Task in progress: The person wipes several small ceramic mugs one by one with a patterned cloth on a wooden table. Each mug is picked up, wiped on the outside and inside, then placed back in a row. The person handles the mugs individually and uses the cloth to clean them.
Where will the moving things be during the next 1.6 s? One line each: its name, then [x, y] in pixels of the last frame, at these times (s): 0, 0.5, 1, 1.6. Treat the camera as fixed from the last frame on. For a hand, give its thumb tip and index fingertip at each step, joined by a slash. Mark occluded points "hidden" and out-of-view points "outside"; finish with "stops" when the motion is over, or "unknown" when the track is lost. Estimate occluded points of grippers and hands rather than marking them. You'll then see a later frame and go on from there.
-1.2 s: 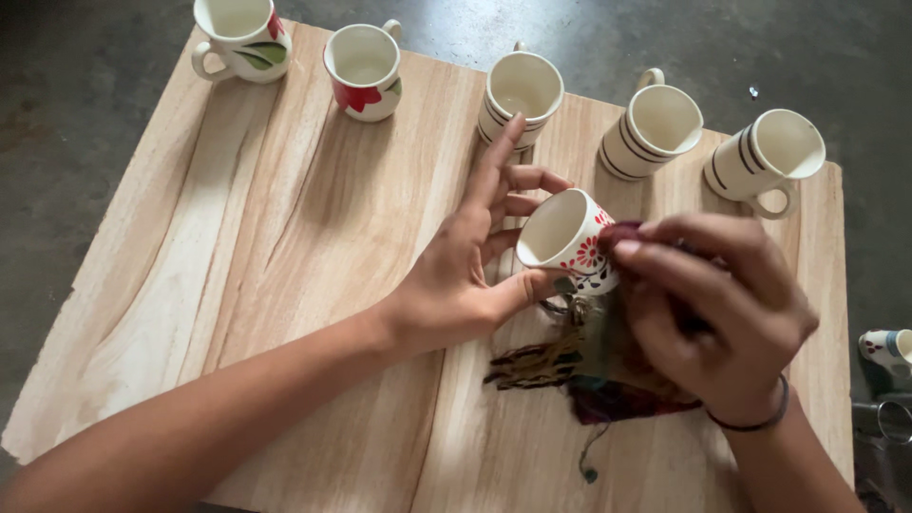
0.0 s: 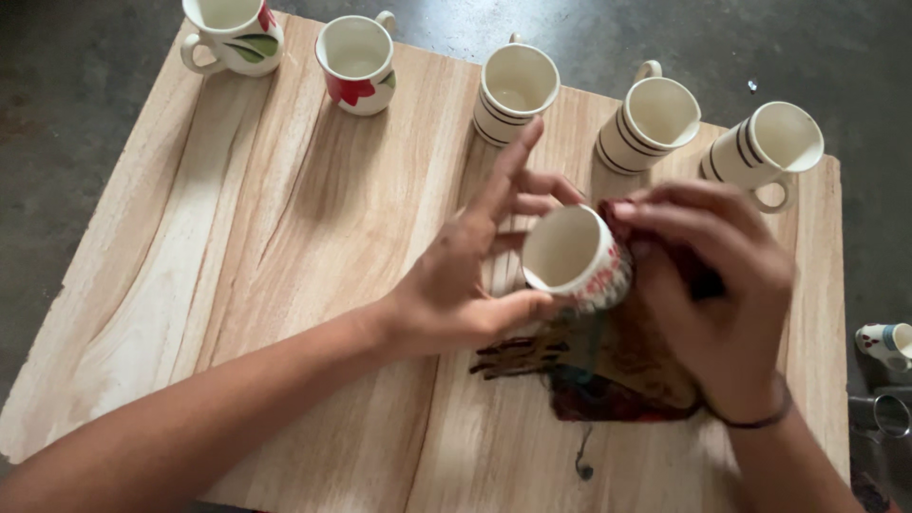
white mug with red and black floral pattern: [576, 259] [593, 229] [578, 227] [555, 193]
dark patterned fringed cloth: [620, 349] [615, 363] [613, 333] [583, 339]
left hand: [559, 299]/[534, 115] [577, 287]/[536, 119] [561, 257]/[555, 175] [541, 244]/[539, 153]
right hand: [637, 250]/[627, 219] [641, 261]/[622, 192] [584, 281]/[631, 174] [596, 274]/[586, 239]

